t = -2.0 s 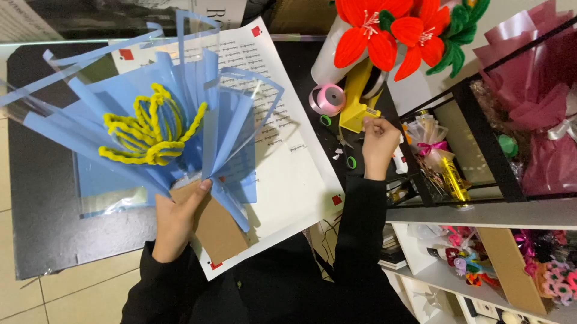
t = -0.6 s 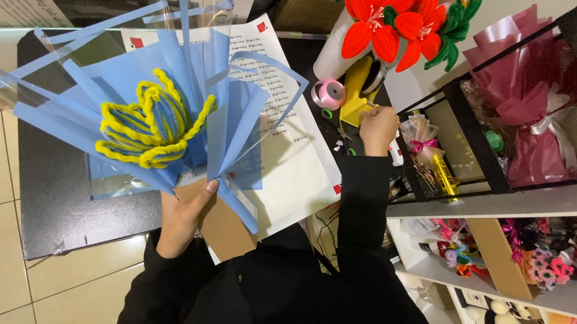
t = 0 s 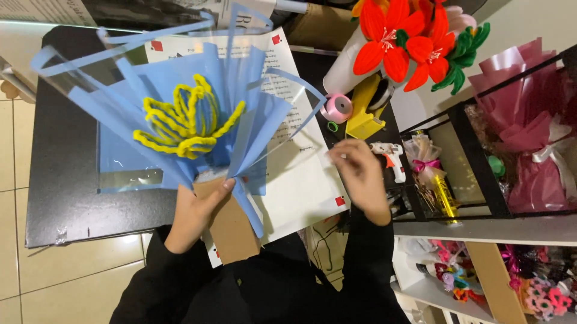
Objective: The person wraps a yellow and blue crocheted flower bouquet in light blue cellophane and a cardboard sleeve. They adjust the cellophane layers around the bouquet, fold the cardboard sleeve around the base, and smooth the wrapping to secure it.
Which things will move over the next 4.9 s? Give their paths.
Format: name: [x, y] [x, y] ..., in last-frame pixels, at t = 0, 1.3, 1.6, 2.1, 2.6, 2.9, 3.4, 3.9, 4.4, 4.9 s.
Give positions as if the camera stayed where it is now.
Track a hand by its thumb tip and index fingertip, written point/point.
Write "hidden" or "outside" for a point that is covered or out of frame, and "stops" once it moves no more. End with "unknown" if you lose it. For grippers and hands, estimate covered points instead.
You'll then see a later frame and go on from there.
yellow and blue flower bouquet in light blue wrap with cardboard base: [198, 135] [224, 149] [214, 148] [206, 151] [205, 154] [205, 150] [219, 151] [218, 152] [217, 153] [208, 153]
left hand: [243, 175]/[237, 183] [243, 190]/[238, 188] [239, 188]/[237, 188] [236, 181]/[234, 174] [249, 210]/[236, 173] [251, 200]/[243, 175] [257, 205]/[251, 182] [255, 205]/[248, 179] [251, 202]/[243, 177] [249, 197]/[234, 172]
right hand: [335, 158]/[329, 154] [252, 192]/[254, 185] [249, 200]/[277, 184] [239, 191]/[287, 174] [238, 195]/[289, 161] [239, 187]/[295, 161] [257, 194]/[261, 188] [247, 192]/[248, 186] [240, 187]/[239, 183] [229, 185]/[238, 177]

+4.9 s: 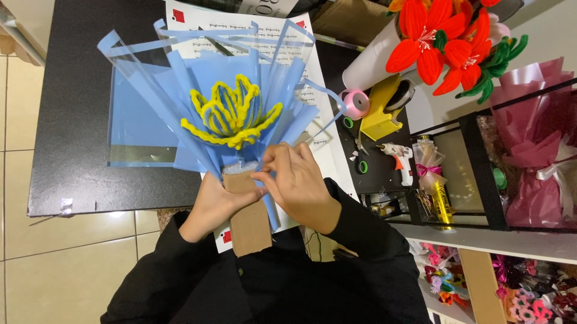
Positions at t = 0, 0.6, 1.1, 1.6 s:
yellow and blue flower bouquet in light blue wrap with cardboard base: [234, 135] [235, 140] [219, 137] [216, 138]
left hand: [273, 185]/[257, 157] [273, 189]/[253, 162] [268, 186]/[241, 152] [268, 186]/[246, 149]
right hand: [253, 171]/[265, 163] [242, 181]/[278, 167] [267, 184]/[281, 171] [256, 185]/[264, 177]

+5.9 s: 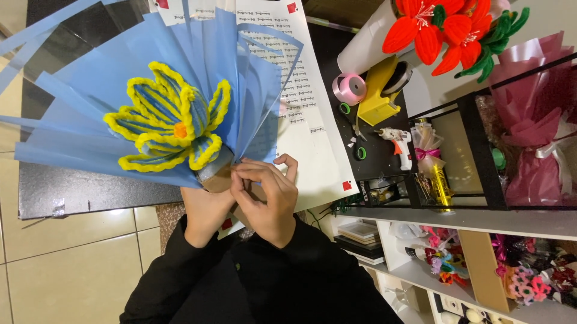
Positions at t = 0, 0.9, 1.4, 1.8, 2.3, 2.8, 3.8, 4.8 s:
yellow and blue flower bouquet in light blue wrap with cardboard base: [185, 133] [184, 134] [184, 135] [185, 136] [189, 134] [186, 134] [259, 162] [256, 158]
right hand: [233, 173]/[236, 176] [239, 171]/[241, 170] [242, 176]/[245, 163] [239, 179]/[245, 168] [236, 183]/[237, 183] [224, 192]/[223, 202] [276, 206]/[275, 207] [271, 210]/[280, 200]

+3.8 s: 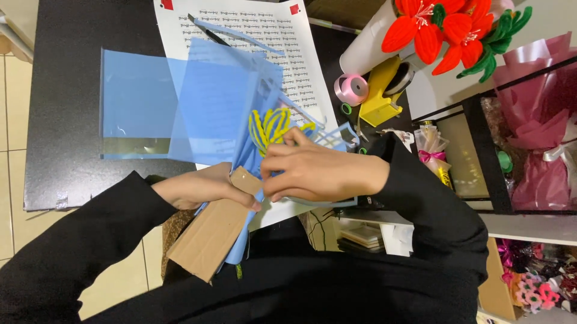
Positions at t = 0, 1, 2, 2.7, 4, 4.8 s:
yellow and blue flower bouquet in light blue wrap with cardboard base: [257, 157] [254, 154] [253, 152] [255, 153] [267, 179] [237, 117]
left hand: [262, 209]/[261, 195] [267, 215]/[267, 198] [264, 208]/[262, 188] [266, 216]/[263, 194] [273, 224]/[275, 196] [270, 174]/[259, 142]
right hand: [271, 201]/[271, 202] [268, 205]/[277, 195] [269, 198]/[274, 194] [263, 183]/[266, 189] [252, 183]/[244, 156] [275, 188]/[269, 165]

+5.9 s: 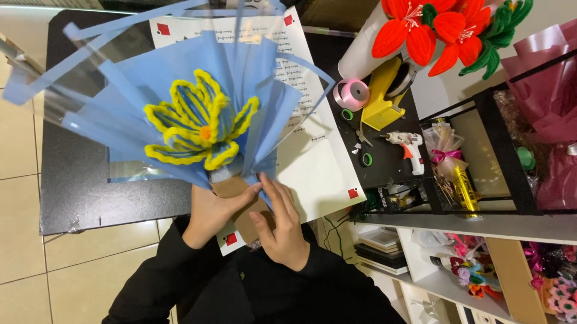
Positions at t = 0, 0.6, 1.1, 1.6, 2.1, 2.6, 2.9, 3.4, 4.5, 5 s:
yellow and blue flower bouquet in light blue wrap with cardboard base: [212, 137] [217, 122] [198, 123] [180, 123] [189, 121] [200, 125] [192, 127] [181, 129] [239, 100] [241, 102]
left hand: [259, 186]/[244, 165] [253, 186]/[236, 144] [240, 174]/[228, 152] [210, 180]/[208, 153] [236, 164]/[227, 139] [235, 169]/[233, 160] [219, 162]/[235, 154] [180, 187]/[228, 148] [228, 197]/[209, 170] [231, 184]/[226, 167]
right hand: [253, 213]/[264, 176] [259, 229]/[259, 197] [241, 189]/[251, 149] [229, 218]/[254, 177] [251, 220]/[263, 175] [235, 207]/[254, 155] [242, 267]/[255, 167] [222, 247]/[258, 179] [252, 205]/[296, 157] [254, 206]/[297, 161]

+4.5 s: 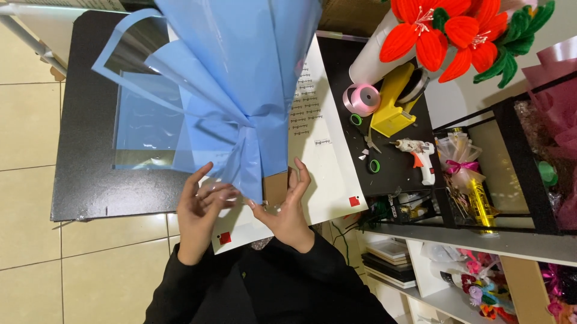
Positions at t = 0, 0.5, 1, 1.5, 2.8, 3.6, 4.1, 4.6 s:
yellow and blue flower bouquet in light blue wrap with cardboard base: [243, 99] [246, 101] [245, 99] [238, 104] [251, 103] [231, 117] [247, 130] [259, 140]
left hand: [228, 195]/[211, 167] [231, 182]/[229, 165] [230, 188]/[232, 170] [226, 187]/[214, 213] [225, 197]/[222, 165] [243, 206]/[236, 167] [246, 218]/[248, 183] [246, 217]/[248, 180]
right hand: [250, 204]/[297, 159] [253, 206]/[299, 163] [251, 208]/[295, 163] [250, 211]/[295, 167] [290, 203]/[262, 172] [292, 177]/[277, 158] [281, 200]/[276, 187] [282, 212]/[279, 203]

